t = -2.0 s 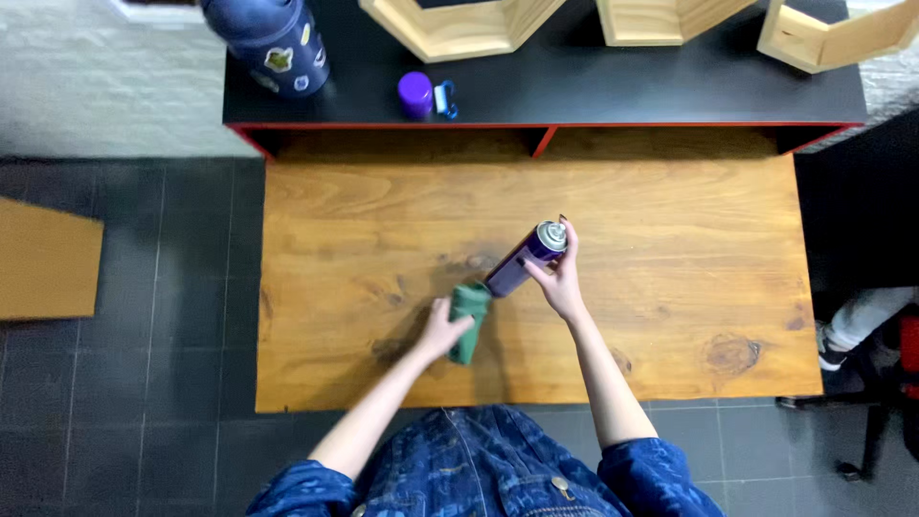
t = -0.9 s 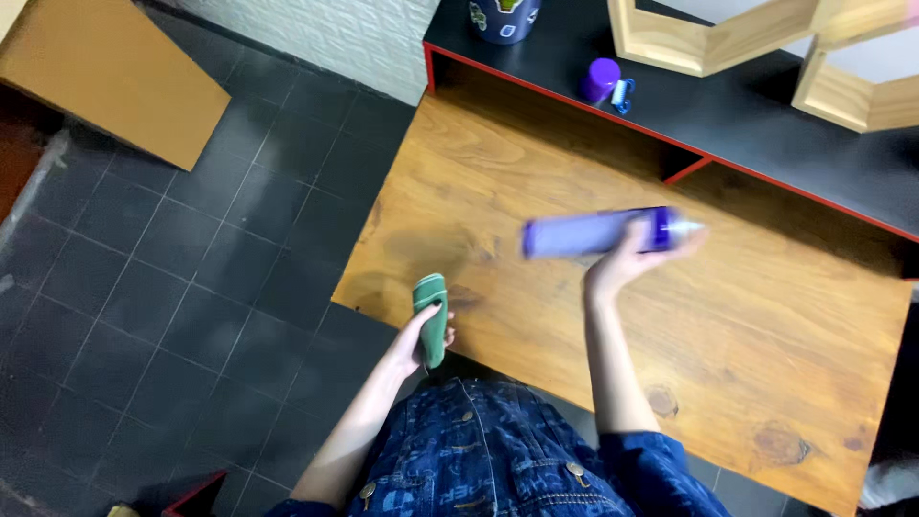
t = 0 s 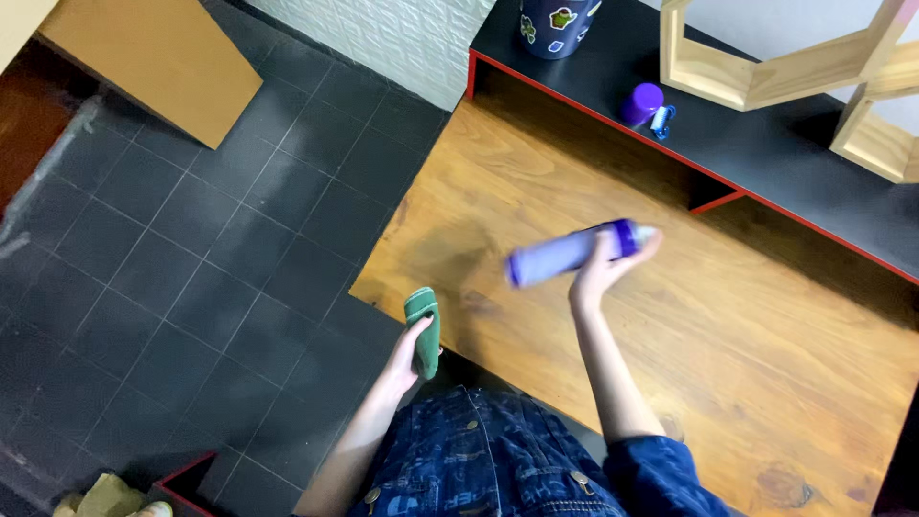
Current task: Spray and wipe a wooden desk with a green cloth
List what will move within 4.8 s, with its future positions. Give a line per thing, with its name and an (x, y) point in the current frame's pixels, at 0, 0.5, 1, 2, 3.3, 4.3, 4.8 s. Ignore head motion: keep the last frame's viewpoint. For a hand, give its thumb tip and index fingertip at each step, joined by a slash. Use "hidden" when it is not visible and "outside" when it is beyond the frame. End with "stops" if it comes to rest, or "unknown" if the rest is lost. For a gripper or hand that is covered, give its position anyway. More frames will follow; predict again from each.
purple spray can: (577, 253) (497, 336) (515, 192) (582, 253) (714, 309) (758, 382) (812, 354)
green cloth: (424, 332) (399, 342) (412, 359) (428, 379) (547, 412) (568, 384) (633, 437)
left hand: (434, 312)/(428, 319) (402, 322)/(407, 336) (418, 342)/(417, 347) (438, 363)/(434, 368) (552, 396)/(551, 409) (584, 371)/(564, 380) (645, 421)/(630, 432)
right hand: (603, 232)/(664, 237) (477, 365)/(433, 349) (492, 177)/(487, 135) (545, 253)/(531, 220) (674, 313)/(652, 287) (712, 380)/(697, 351) (789, 346)/(788, 312)

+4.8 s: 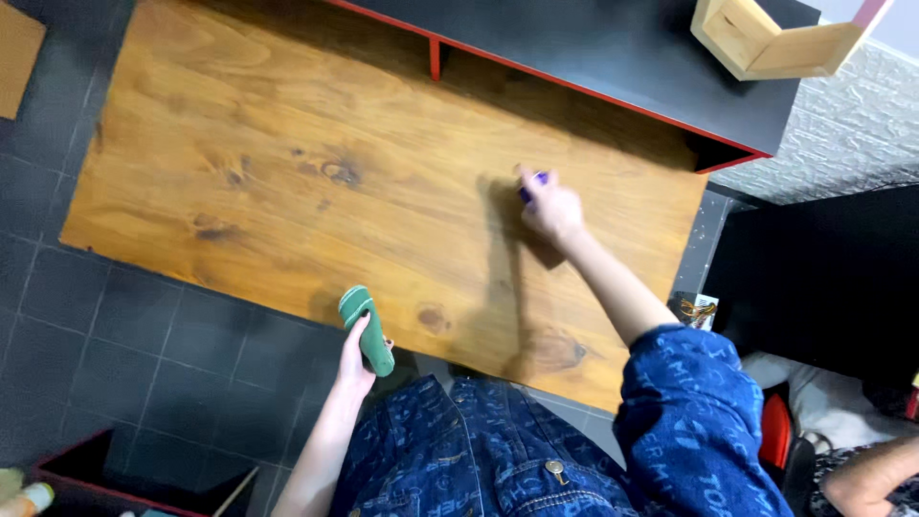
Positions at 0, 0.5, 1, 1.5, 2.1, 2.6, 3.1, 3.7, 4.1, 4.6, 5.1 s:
purple spray can: (549, 211) (579, 318) (646, 244) (615, 351) (565, 236) (348, 145) (181, 131) (257, 194) (377, 217) (411, 207) (388, 254)
green cloth: (366, 330) (412, 345) (420, 360) (439, 340) (347, 309) (239, 300) (198, 304) (227, 295) (257, 285) (227, 275) (215, 279)
left hand: (371, 312)/(373, 326) (418, 329)/(415, 339) (427, 343)/(422, 354) (449, 325)/(442, 336) (354, 293)/(354, 305) (235, 283)/(251, 297) (191, 293)/(209, 299) (224, 276)/(238, 291) (256, 268)/(266, 284) (226, 261)/(238, 276) (213, 265)/(226, 278)
right hand: (529, 208)/(520, 170) (541, 334)/(514, 321) (626, 227)/(623, 186) (589, 355)/(580, 312) (563, 205)/(596, 174) (326, 122)/(337, 72) (151, 111)/(135, 61) (231, 189)/(201, 140) (353, 209)/(341, 166) (398, 194)/(402, 151) (374, 249)/(365, 212)

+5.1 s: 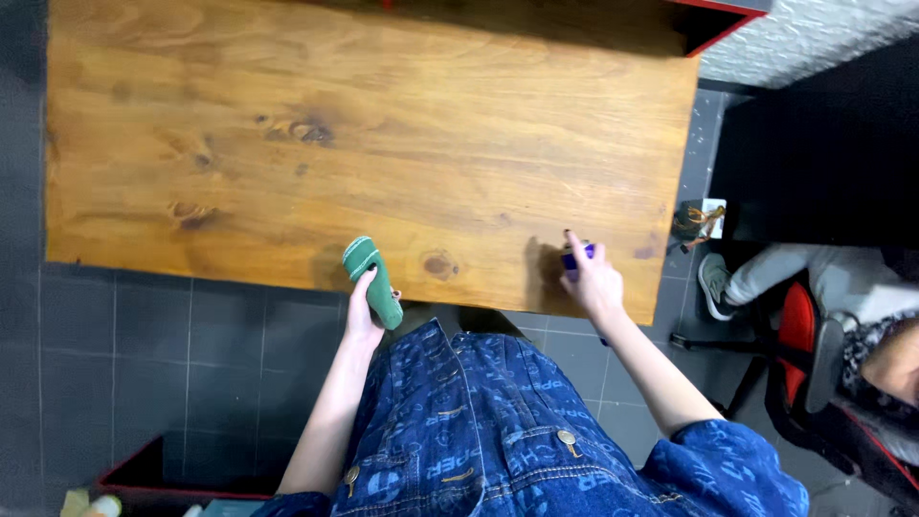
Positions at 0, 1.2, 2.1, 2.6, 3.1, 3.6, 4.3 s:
purple spray can: (593, 292) (392, 162) (791, 62) outside outside stops
green cloth: (373, 281) (407, 309) (460, 265) (476, 267) (464, 256) (445, 243) (640, 212)
left hand: (377, 266)/(379, 277) (408, 293)/(412, 299) (462, 251)/(466, 257) (478, 251)/(480, 258) (466, 237)/(471, 248) (457, 211)/(474, 243) (638, 206)/(574, 173)
right hand: (567, 277)/(568, 232) (362, 178)/(320, 130) (877, 63)/outside outside outside outside (658, 270)/(691, 220)

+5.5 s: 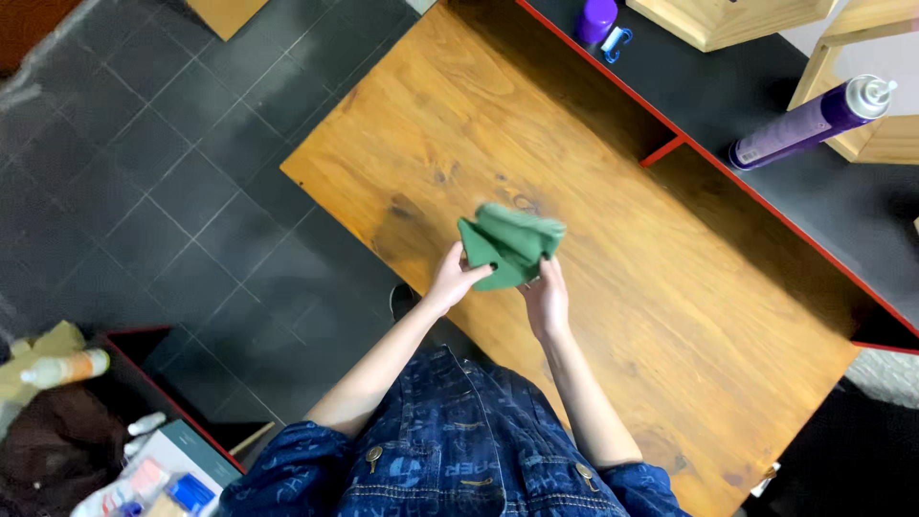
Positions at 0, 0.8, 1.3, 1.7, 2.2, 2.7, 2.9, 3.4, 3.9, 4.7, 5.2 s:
green cloth: (510, 246) (456, 173) (464, 173) (517, 176) (455, 121) (514, 123) (456, 103) (491, 130) (378, 108) (383, 72) (460, 60)
left hand: (494, 268)/(480, 246) (344, 236)/(338, 222) (334, 181)/(324, 158) (351, 169)/(336, 142) (352, 168)/(338, 141) (351, 167)/(336, 139) (352, 169)/(335, 141) (312, 143)/(314, 136) stops
right hand: (542, 255)/(536, 238) (433, 215)/(451, 197) (434, 181)/(440, 155) (485, 179)/(500, 153) (422, 128)/(437, 98) (482, 122)/(503, 98) (425, 108)/(441, 77) (460, 133)/(480, 107) (343, 119)/(356, 89) (351, 86)/(361, 54) (431, 59)/(451, 35)

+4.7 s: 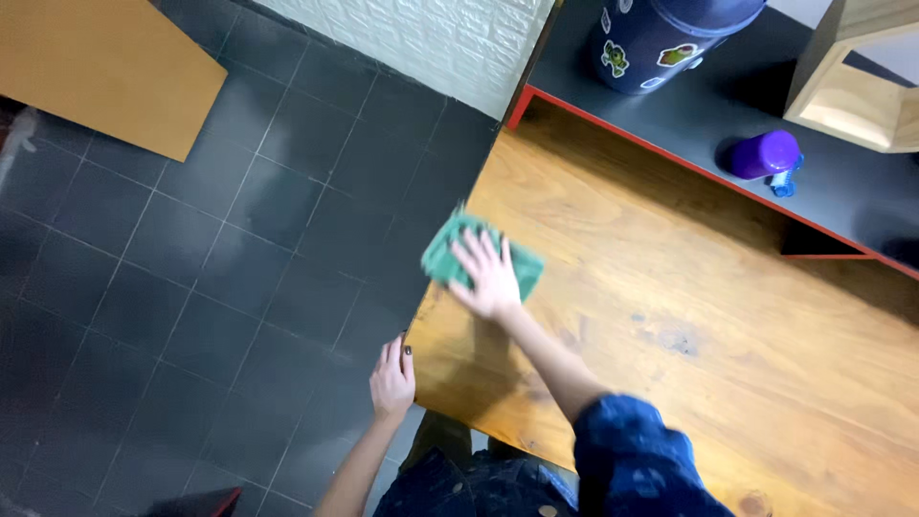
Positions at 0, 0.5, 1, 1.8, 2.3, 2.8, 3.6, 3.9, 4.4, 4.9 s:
green cloth: (482, 260) (568, 217) (502, 321) (473, 323) (504, 275) (512, 368) (580, 365) (541, 322) (626, 399) (596, 429)
left hand: (409, 351)/(404, 335) (407, 351)/(403, 338) (407, 351)/(402, 337) (404, 348)/(405, 337) (380, 351)/(401, 339) (372, 353)/(399, 342) (392, 355)/(397, 345) (392, 360)/(393, 353) (448, 394)/(424, 372) (522, 404)/(511, 378)
right hand: (448, 286)/(449, 245) (529, 222)/(546, 187) (470, 354)/(466, 314) (441, 354)/(438, 313) (468, 283)/(482, 247) (481, 391)/(479, 351) (542, 370)/(559, 336) (504, 330)/(522, 296) (585, 417)/(593, 376) (561, 457)/(561, 414)

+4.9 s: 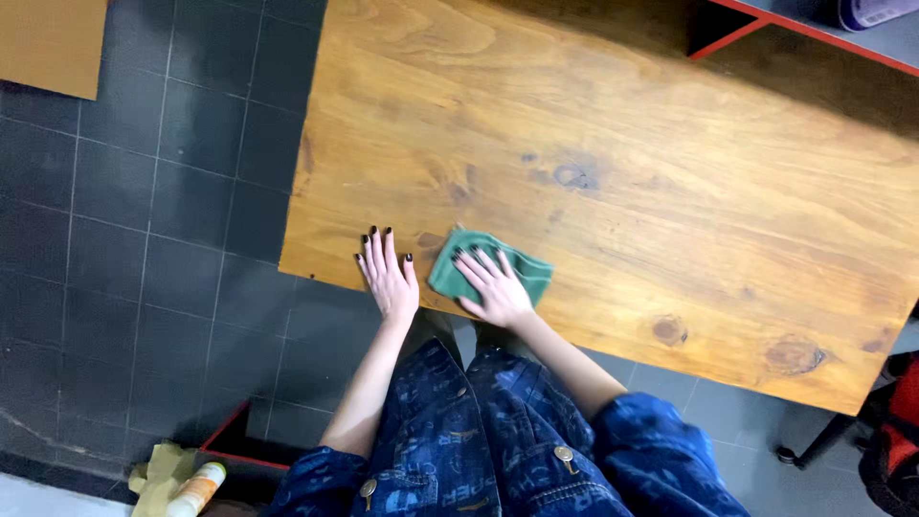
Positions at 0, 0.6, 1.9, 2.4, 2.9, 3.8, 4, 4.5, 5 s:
green cloth: (490, 270) (534, 213) (613, 148) (522, 172) (590, 91) (641, 106) (577, 143) (695, 171) (601, 256)
left hand: (408, 254)/(389, 230) (425, 256)/(406, 231) (425, 250)/(407, 225) (424, 249)/(406, 225) (421, 250)/(403, 225) (424, 251)/(408, 228) (426, 252)/(408, 228) (484, 271)/(471, 247) (486, 268)/(472, 245)
right hand: (457, 301)/(453, 261) (497, 231)/(507, 188) (570, 155)/(593, 115) (482, 198)/(485, 154) (549, 92)/(575, 51) (599, 104)/(629, 66) (536, 163)/(550, 118) (650, 177)/(674, 138) (565, 286)/(563, 247)

